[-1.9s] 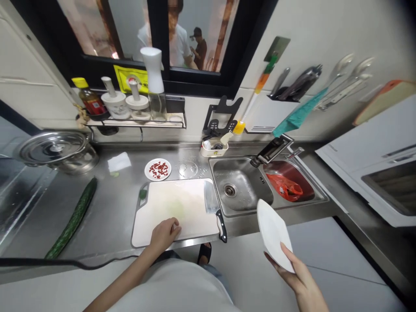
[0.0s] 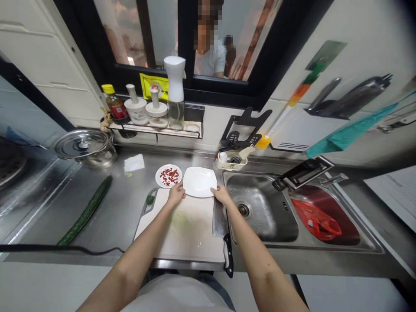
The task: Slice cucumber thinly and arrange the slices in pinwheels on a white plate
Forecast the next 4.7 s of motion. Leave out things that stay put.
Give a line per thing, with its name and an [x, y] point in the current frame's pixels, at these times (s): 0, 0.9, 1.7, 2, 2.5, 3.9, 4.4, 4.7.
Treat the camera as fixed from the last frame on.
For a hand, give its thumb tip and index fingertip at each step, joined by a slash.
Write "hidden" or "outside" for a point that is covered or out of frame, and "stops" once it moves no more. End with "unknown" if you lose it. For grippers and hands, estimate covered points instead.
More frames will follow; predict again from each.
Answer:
black-handled kitchen knife: [222, 232] [222, 232] [222, 232] [222, 232] [222, 232] hidden [215, 232] [190, 230]
short cucumber end piece: [150, 199] [150, 199] [150, 199] [150, 199] [149, 200] [171, 217] stops
left hand: [185, 191]/[187, 184] [184, 189]/[186, 183] [187, 190]/[187, 187] [182, 195]/[182, 190] [144, 203]/[143, 197] [172, 221]/[171, 213] [175, 222]/[175, 215] [174, 220]/[175, 217]
right hand: [211, 189]/[212, 188] [210, 186]/[213, 183] [208, 186]/[213, 183] [207, 185]/[214, 183] [225, 222]/[230, 218] unknown

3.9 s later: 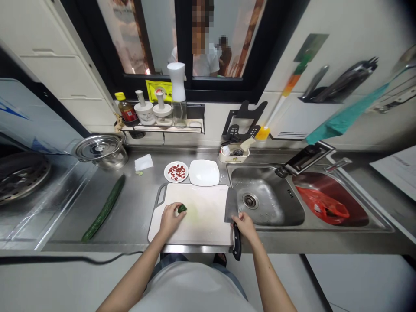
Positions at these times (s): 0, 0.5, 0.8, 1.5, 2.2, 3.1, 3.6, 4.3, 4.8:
black-handled kitchen knife: hidden [223, 212] [201, 211] [196, 215] [195, 217] [193, 214] stops
left hand: [183, 211]/[182, 205] [186, 212]/[185, 206] [185, 210]/[185, 207] [187, 212]/[188, 211] stops

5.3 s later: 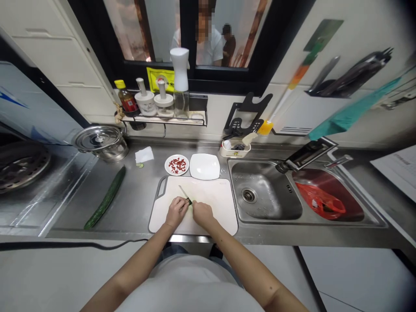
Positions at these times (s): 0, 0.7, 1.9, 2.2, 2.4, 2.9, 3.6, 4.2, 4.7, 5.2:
black-handled kitchen knife: [190, 201] [198, 212] [197, 209] [194, 205] [191, 201] [195, 208] [204, 215] [210, 208] stops
thin cucumber slice: hidden hidden hidden hidden hidden hidden hidden [199, 199] [194, 199] [149, 174]
left hand: [188, 203]/[189, 204] [187, 203]/[190, 204] [188, 203]/[190, 203] [188, 203]/[190, 204] [188, 203]/[190, 204] [187, 203]/[189, 203] [187, 203]/[189, 201] [190, 197]/[191, 192] [196, 201]/[197, 197] [150, 174]/[148, 173]
right hand: [196, 207]/[194, 207] [205, 219]/[201, 216] [205, 216]/[201, 213] [201, 211]/[197, 208] [197, 206]/[194, 204] [202, 213]/[198, 210] [208, 219]/[207, 218] [213, 212]/[211, 201] [212, 213]/[208, 202] [216, 214]/[213, 204]

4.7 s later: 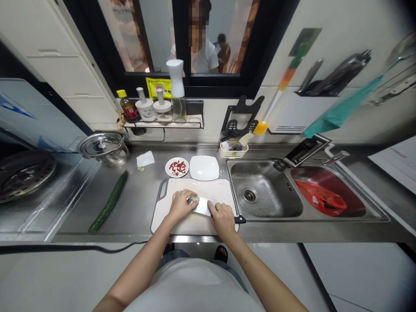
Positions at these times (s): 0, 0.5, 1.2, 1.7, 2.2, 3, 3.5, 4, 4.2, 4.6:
black-handled kitchen knife: [209, 209] [210, 209] [213, 208] [212, 206] [202, 208] [197, 209] [196, 209] [196, 209] stops
thin cucumber slice: [194, 198] [150, 177] [140, 169] stops
left hand: [196, 201]/[197, 197] [151, 177]/[149, 176] [140, 172]/[139, 168] [156, 179]/[156, 175] [182, 202]/[185, 201] [187, 205]/[190, 203] stops
right hand: [213, 212]/[208, 201] [216, 213]/[213, 204] [218, 212]/[216, 206] [213, 209]/[213, 211] [205, 212]/[205, 214] [203, 214]/[203, 215] [204, 215]/[201, 215] [202, 214]/[200, 214] stops

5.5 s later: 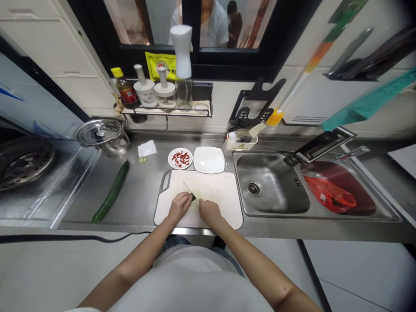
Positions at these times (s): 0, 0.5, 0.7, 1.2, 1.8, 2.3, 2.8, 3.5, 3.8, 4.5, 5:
black-handled kitchen knife: [196, 198] [196, 198] [195, 196] [201, 205] [194, 196] [201, 204] [193, 194] [204, 207] [207, 209] [216, 202] [217, 204]
thin cucumber slice: hidden hidden hidden hidden hidden hidden hidden hidden hidden [204, 194] [199, 186]
left hand: [191, 199]/[193, 198] [190, 198]/[193, 197] [190, 198]/[193, 198] [190, 198]/[193, 198] [190, 198]/[193, 198] [190, 198]/[193, 198] [190, 198]/[193, 198] [191, 198]/[193, 198] [190, 197]/[193, 196] [196, 191]/[196, 186] [198, 185]/[197, 186]
right hand: [203, 206]/[201, 206] [201, 204]/[199, 205] [201, 203]/[198, 203] [207, 212]/[206, 212] [200, 201]/[198, 201] [207, 210]/[205, 209] [199, 199]/[197, 198] [211, 214]/[208, 212] [214, 215]/[212, 214] [220, 205]/[217, 196] [222, 207]/[218, 197]

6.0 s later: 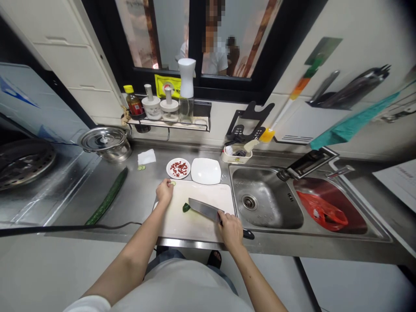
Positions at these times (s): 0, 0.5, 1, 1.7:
black-handled kitchen knife: [214, 214] [213, 212] [206, 209] [199, 211]
left hand: [171, 184]/[171, 182] [173, 187]/[174, 187] [183, 206]/[184, 206] [187, 208]/[189, 207]
right hand: [222, 222]/[219, 211] [218, 216]/[215, 213] [207, 213]/[206, 214] [204, 216]/[204, 217]

